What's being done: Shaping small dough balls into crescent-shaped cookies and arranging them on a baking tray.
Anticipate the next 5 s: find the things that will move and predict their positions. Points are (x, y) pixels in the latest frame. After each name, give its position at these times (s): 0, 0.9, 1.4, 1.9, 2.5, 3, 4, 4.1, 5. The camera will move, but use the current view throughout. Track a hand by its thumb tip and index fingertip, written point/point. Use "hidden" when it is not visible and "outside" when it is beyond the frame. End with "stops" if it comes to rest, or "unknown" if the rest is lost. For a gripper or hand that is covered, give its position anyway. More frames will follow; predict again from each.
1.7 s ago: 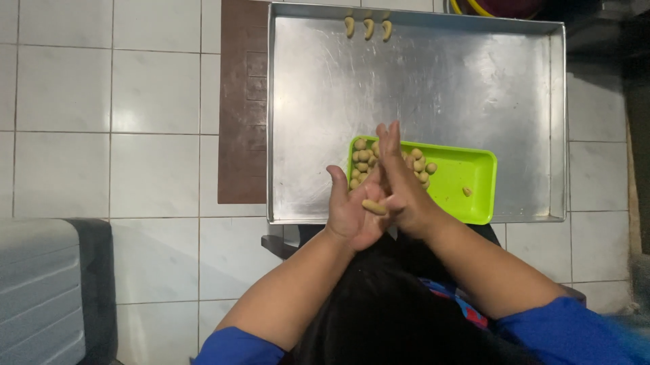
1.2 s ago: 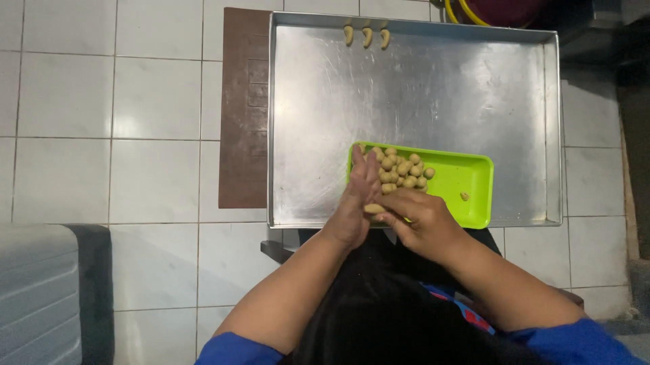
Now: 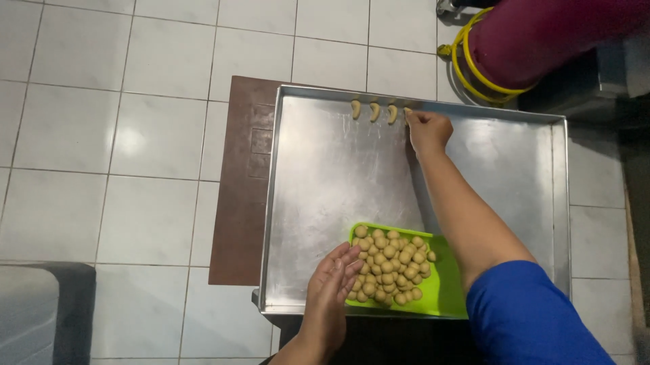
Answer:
small dough piece: (432, 255) (432, 255) (432, 255) (387, 277) hidden hidden hidden hidden hidden
left hand: (341, 260)/(348, 245) (339, 259)/(339, 243) (341, 248)/(351, 230) (341, 243)/(373, 227) (299, 268)/(370, 238) (309, 276)/(369, 236) (316, 274)/(395, 241) outside/(337, 274) (316, 272)/(374, 272)
right hand: (407, 112)/(408, 117) (419, 124)/(422, 125) (444, 266)/(443, 244) (384, 281)/(387, 267) outside/(299, 304) outside/(336, 267) (349, 308)/(391, 223) (342, 338)/(367, 253) outside/(350, 267)

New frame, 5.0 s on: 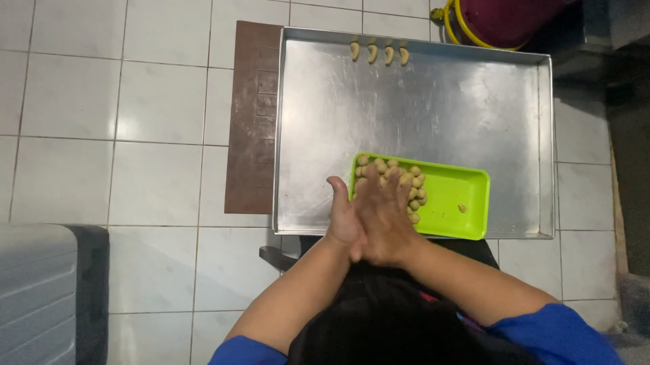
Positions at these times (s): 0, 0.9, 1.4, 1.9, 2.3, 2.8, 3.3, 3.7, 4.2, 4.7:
small dough piece: hidden hidden hidden hidden (368, 212) (375, 212) (374, 207) (363, 134) (352, 64) (335, 48)
left hand: (330, 180)/(382, 175) (336, 177)/(398, 173) (323, 180)/(389, 145) (330, 187)/(380, 158) (307, 174)/(381, 160) (365, 180)/(357, 156) (360, 178)/(367, 161) (367, 185)/(350, 162) (337, 168)/(337, 169) (332, 166)/(340, 164)
right hand: (348, 265)/(359, 182) (377, 196)/(406, 138) (349, 265)/(362, 179) (368, 205)/(396, 139) (375, 215)/(383, 145) (373, 217)/(367, 197) (370, 212)/(367, 195) (369, 203)/(365, 198) (355, 67)/(356, 71) (334, 51)/(344, 64)

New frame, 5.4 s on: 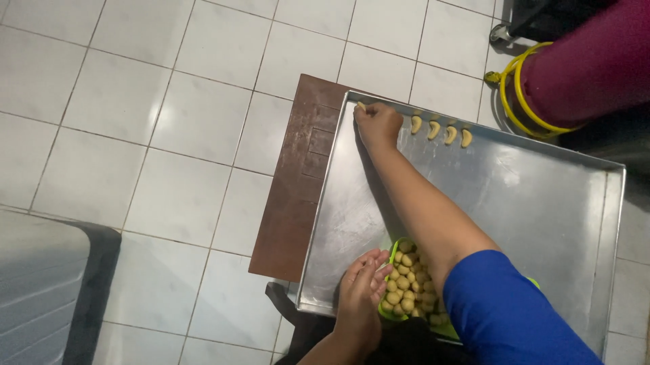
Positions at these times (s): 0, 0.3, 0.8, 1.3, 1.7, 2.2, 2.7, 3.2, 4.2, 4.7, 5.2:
crescent-shaped dough piece: (416, 125) (416, 125) (414, 122) (393, 117) (373, 110) (370, 111) (374, 111) (374, 111) (374, 111) (372, 110) (351, 124)
right hand: (359, 108)/(362, 111) (350, 104)/(354, 111) (411, 129)/(419, 139) (391, 120)/(395, 121) (371, 111)/(373, 118) (367, 113)/(371, 124) (370, 112)/(376, 121) (350, 113)/(361, 125) (367, 116)/(374, 115) (373, 114)/(374, 113) (352, 127)/(352, 122)

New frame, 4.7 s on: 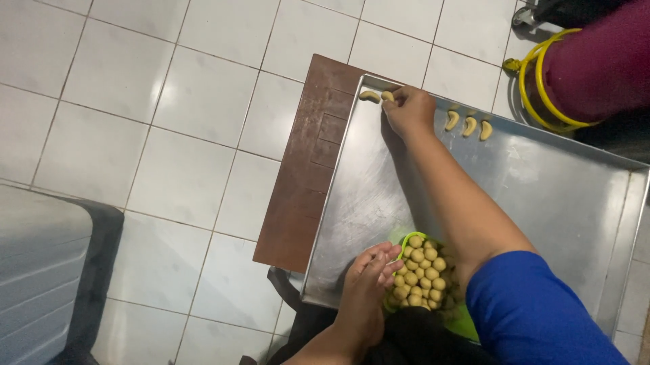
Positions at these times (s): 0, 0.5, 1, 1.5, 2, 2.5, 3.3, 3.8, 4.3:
crescent-shaped dough piece: (387, 96) (364, 111) (359, 112) (364, 114) stops
crescent-shaped dough piece: (452, 120) (452, 120) (452, 120) (451, 116) (383, 142) (353, 134) (358, 136) stops
crescent-shaped dough piece: (469, 126) (469, 126) (469, 126) (469, 126) (469, 126) (469, 126) (397, 148) (349, 157) (351, 159)
right hand: (387, 101)/(389, 99) (365, 113)/(365, 109) (361, 115)/(360, 106) (450, 115)/(462, 115) (385, 142)/(388, 141) (362, 143)/(358, 140) (399, 151)/(402, 139) (354, 162)/(359, 172) (486, 130)/(502, 128)

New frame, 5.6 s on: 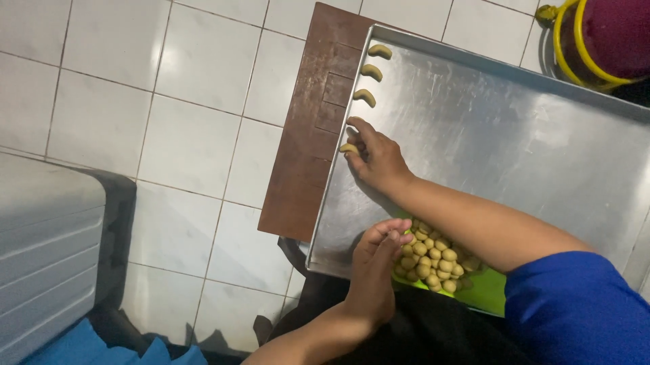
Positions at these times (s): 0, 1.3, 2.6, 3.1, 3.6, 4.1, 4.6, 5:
small dough piece: hidden (458, 215) hidden (423, 303) hidden hidden hidden hidden
left hand: (397, 232)/(403, 225) (386, 215)/(387, 204) (382, 341)/(421, 233) (380, 277)/(475, 248) outside/(451, 256) (387, 262)/(469, 244) (394, 264)/(483, 266) (406, 282)/(462, 255)
right hand: (349, 154)/(349, 125) (456, 221)/(456, 208) (400, 310)/(437, 230) (406, 285)/(457, 247) (400, 341)/(467, 260) (385, 321)/(451, 264) (405, 308)/(480, 238) (390, 335)/(462, 260)

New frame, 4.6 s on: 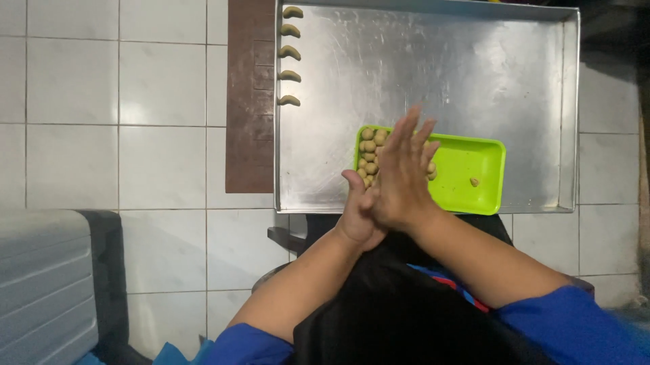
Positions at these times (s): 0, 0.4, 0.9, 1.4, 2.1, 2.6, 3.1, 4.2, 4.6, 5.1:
small dough piece: hidden hidden hidden hidden hidden hidden hidden (370, 203) (366, 170) (289, 120)
left hand: (333, 163)/(409, 146) (344, 171)/(394, 147) (333, 168)/(401, 152) (324, 165)/(391, 136) (323, 164)/(389, 138) (327, 175)/(380, 141) (324, 171)/(382, 139) (351, 164)/(355, 136) (319, 168)/(316, 144) (361, 183)/(338, 144)
right hand: (355, 202)/(399, 122) (348, 228)/(385, 139) (344, 277)/(346, 199) (359, 187)/(398, 126) (344, 247)/(373, 153) (371, 187)/(406, 113) (360, 194)/(391, 122) (374, 208)/(368, 195) (371, 169)/(369, 159) (289, 124)/(290, 117)

